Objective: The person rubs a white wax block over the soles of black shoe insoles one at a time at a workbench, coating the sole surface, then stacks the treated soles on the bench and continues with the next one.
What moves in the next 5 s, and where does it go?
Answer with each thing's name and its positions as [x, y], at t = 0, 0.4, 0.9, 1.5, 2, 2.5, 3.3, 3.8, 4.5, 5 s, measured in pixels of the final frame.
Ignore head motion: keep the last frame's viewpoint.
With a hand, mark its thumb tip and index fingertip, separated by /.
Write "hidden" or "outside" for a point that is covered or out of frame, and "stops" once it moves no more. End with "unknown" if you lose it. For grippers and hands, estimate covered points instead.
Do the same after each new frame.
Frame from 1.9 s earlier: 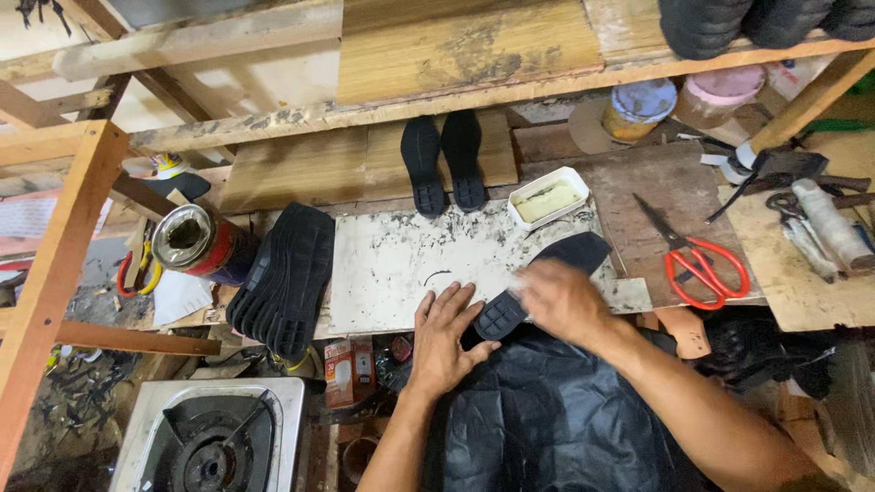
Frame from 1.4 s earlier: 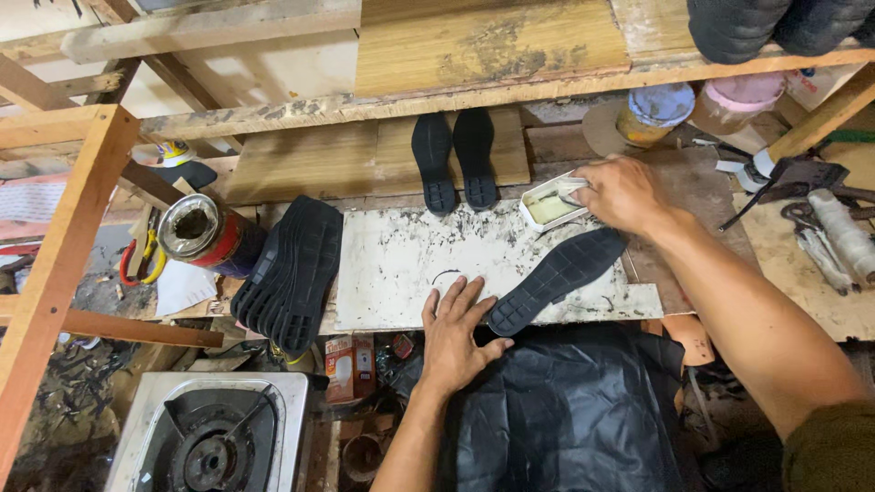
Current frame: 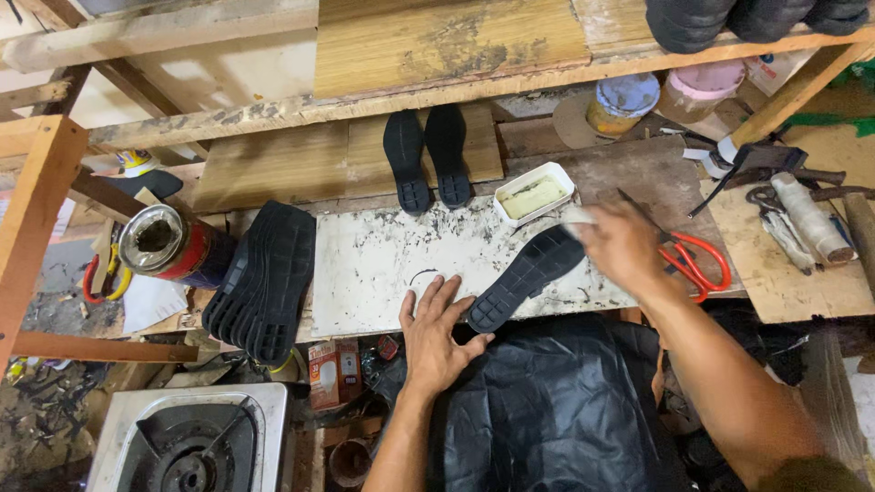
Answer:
white wax block: [574, 219] [594, 245] [584, 227] [478, 299] [520, 308] [521, 291] [585, 223] [562, 248] [585, 239] [594, 341]
black shoe sole: [526, 275] [531, 272] [523, 274] [532, 260] [527, 264] [531, 263] [525, 268] [537, 274] [538, 289] [489, 290]
left hand: [491, 343]/[471, 299] [493, 343]/[474, 299] [494, 341]/[473, 295] [490, 332]/[455, 269] [492, 330]/[469, 282] [499, 334]/[477, 294] [498, 331]/[471, 297] [487, 324]/[482, 310] [482, 352]/[477, 338] [437, 353]/[425, 331]
right hand: [581, 227]/[576, 212] [597, 254]/[599, 245] [578, 238]/[588, 231] [494, 307]/[477, 294] [539, 312]/[511, 304] [530, 294]/[527, 280] [586, 229]/[586, 215] [562, 257]/[566, 240] [589, 249]/[590, 231] [599, 352]/[601, 336]

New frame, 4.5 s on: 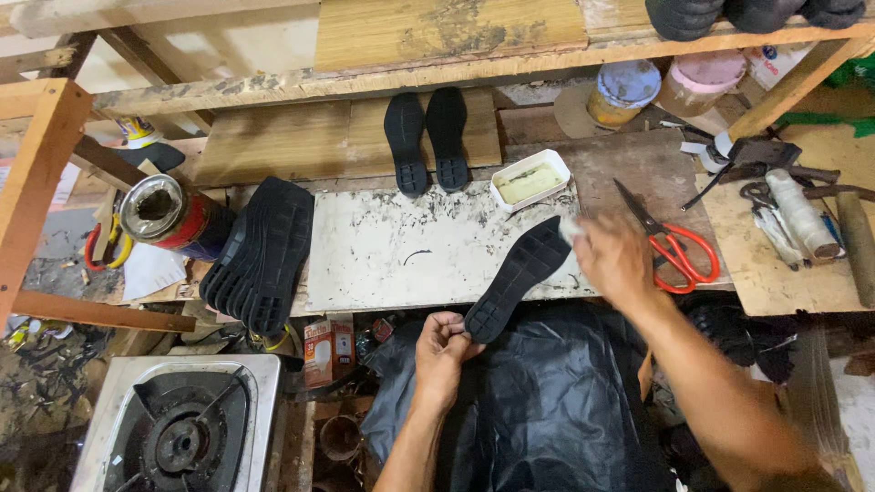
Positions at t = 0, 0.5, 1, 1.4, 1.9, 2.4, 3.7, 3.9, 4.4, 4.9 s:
white wax block: [570, 227] [575, 327] [560, 339] [561, 334] [562, 329] [555, 344] [534, 217] [578, 212] [565, 220] [494, 255]
black shoe sole: [521, 273] [467, 269] [353, 129] [374, 131] stops
black shoe sole: [280, 254] [280, 254] [280, 254] [280, 254] [280, 254] [291, 237] [505, 255] [517, 249] [531, 238] [545, 223]
left hand: [466, 334]/[462, 320] [419, 330]/[408, 308] [349, 179]/[332, 170] [370, 178]/[358, 170] [321, 277]/[290, 257] [296, 304]/[259, 276] [476, 316]/[458, 273] [477, 317]/[461, 274] [496, 302]/[478, 260] [484, 299]/[461, 250]
right hand: [574, 237]/[576, 219] [579, 338]/[582, 323] [564, 345]/[566, 333] [563, 341]/[568, 327] [564, 335]/[567, 321] [558, 351]/[560, 336] [542, 223]/[539, 210] [582, 220]/[580, 207] [563, 229]/[566, 214] [505, 261]/[498, 246]

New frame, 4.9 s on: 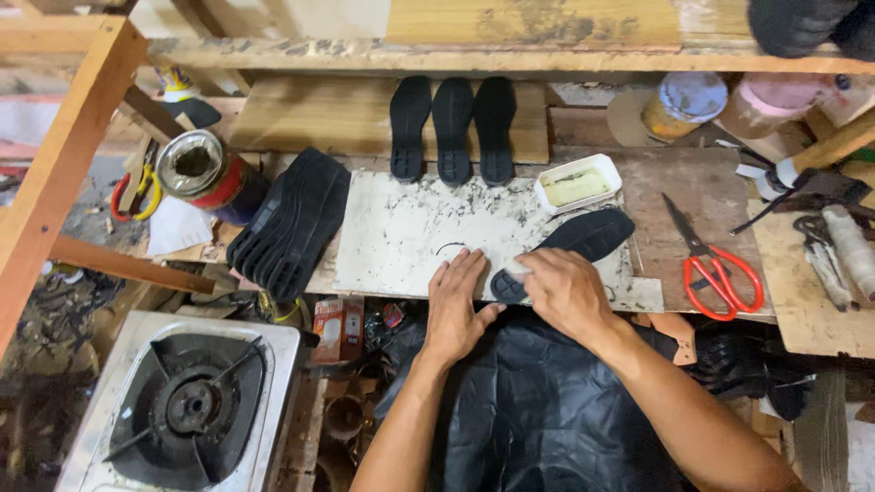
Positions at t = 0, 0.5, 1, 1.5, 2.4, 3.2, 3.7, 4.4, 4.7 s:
white wax block: [517, 269] [542, 304] [550, 275] [535, 272] [634, 206] [590, 342] [575, 350] [570, 341] [570, 338]
black shoe sole: [573, 242] [561, 246] [567, 248] [560, 254] [560, 262] [559, 270] [457, 230] [378, 118] [380, 126]
left hand: [499, 312]/[482, 258] [501, 308]/[478, 250] [519, 313]/[496, 267] [509, 323]/[488, 286] [510, 326]/[487, 289] [498, 318]/[492, 295] [402, 274]/[397, 247] [370, 161]/[356, 149] [380, 197]/[365, 184]
right hand: [528, 277]/[523, 260] [570, 303]/[534, 295] [558, 278]/[559, 262] [542, 281]/[540, 265] [629, 215]/[633, 207] [587, 347]/[588, 336] [574, 356]/[578, 342] [570, 348]/[575, 333] [570, 343]/[575, 329]

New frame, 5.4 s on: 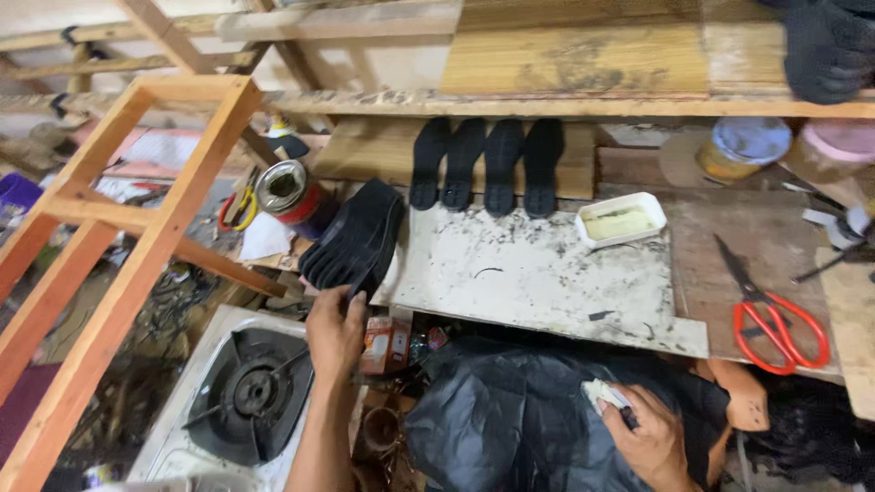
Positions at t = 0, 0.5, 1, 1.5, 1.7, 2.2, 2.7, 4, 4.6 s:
white wax block: [603, 395] [666, 366] [650, 257] [603, 245] [638, 217] [637, 212] [624, 277] [643, 291] [576, 289]
black shoe sole: [369, 239] [579, 300] [578, 301] [569, 302] [583, 298] [584, 297] [578, 301] [597, 296] [605, 284]
left hand: [362, 292]/[351, 285] [515, 321]/[512, 309] [519, 362]/[511, 312] [518, 359]/[510, 315] [521, 356]/[513, 310] [523, 356]/[514, 307] [526, 357]/[516, 309] [537, 353]/[525, 310] [535, 345]/[518, 293]
right hand: [604, 401]/[611, 386] [662, 377]/[665, 360] [645, 269]/[656, 259] [603, 255]/[608, 239] [634, 223]/[638, 203] [638, 219]/[642, 201] [620, 287]/[622, 266] [639, 301]/[640, 286] [578, 295]/[577, 280]

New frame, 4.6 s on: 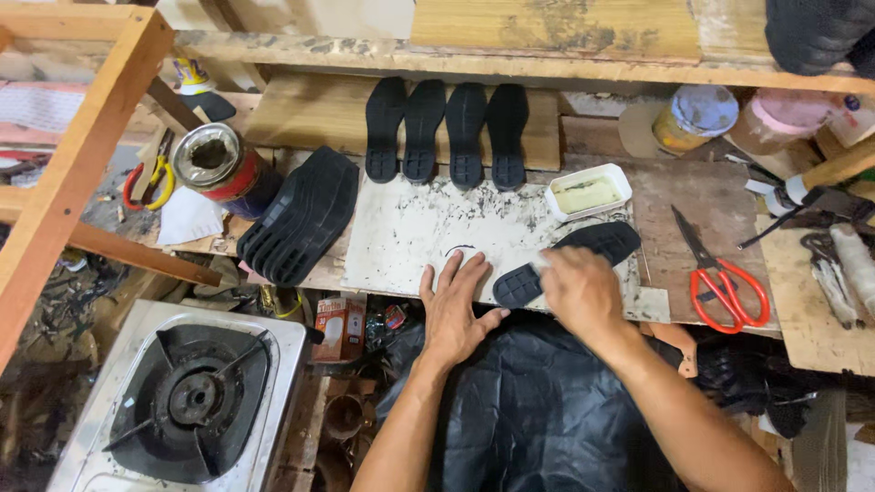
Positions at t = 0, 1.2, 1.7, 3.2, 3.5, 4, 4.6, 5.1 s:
white wax block: [544, 260] [560, 271] [527, 299] [576, 355] [573, 353] stops
black shoe sole: [567, 253] [571, 255] [561, 271] [341, 108] [351, 110] [352, 124] stops
black shoe sole: [316, 216] [316, 216] [316, 216] [316, 216] [316, 216] [316, 216] [331, 200] [335, 228]
stack of black shoe soles: [302, 219] [302, 219] [302, 219] [302, 219] [302, 219] [302, 219] [323, 209] [326, 231]
left hand: [505, 317]/[486, 265] [518, 323]/[496, 282] [512, 344]/[486, 309] [324, 151]/[308, 138] [333, 139]/[326, 132] [321, 205]/[293, 183] [315, 224]/[295, 206] [300, 238]/[288, 240]
right hand: [547, 266]/[546, 251] [560, 281]/[561, 266] [536, 301]/[534, 285] [577, 362]/[583, 347] stops

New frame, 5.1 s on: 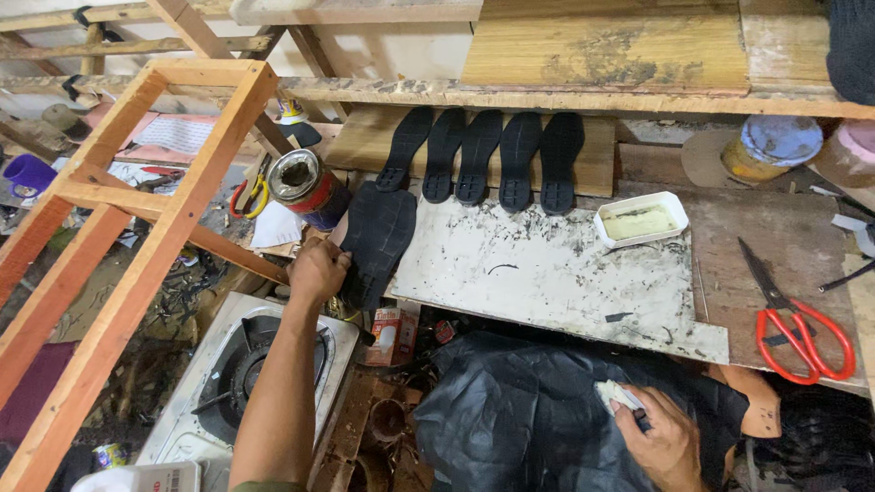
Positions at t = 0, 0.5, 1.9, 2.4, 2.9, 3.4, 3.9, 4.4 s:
white wax block: [615, 395] [616, 399] [620, 293] [608, 335] [707, 259] [663, 212] [686, 257] [702, 273]
black shoe sole: [377, 246] [376, 240] [589, 319] [595, 315] [601, 312] [618, 305] stops
left hand: [350, 253]/[340, 254] [366, 301]/[357, 264] [539, 369]/[530, 320] [537, 371]/[531, 323] [539, 368]/[536, 319] [556, 361]/[546, 308] stops
right hand: [619, 404]/[623, 388] [616, 406]/[623, 390] [631, 301]/[630, 290] [620, 345]/[618, 329] [703, 266]/[712, 255] [663, 220]/[667, 205] [688, 263]/[698, 257] [689, 285]/[698, 273]

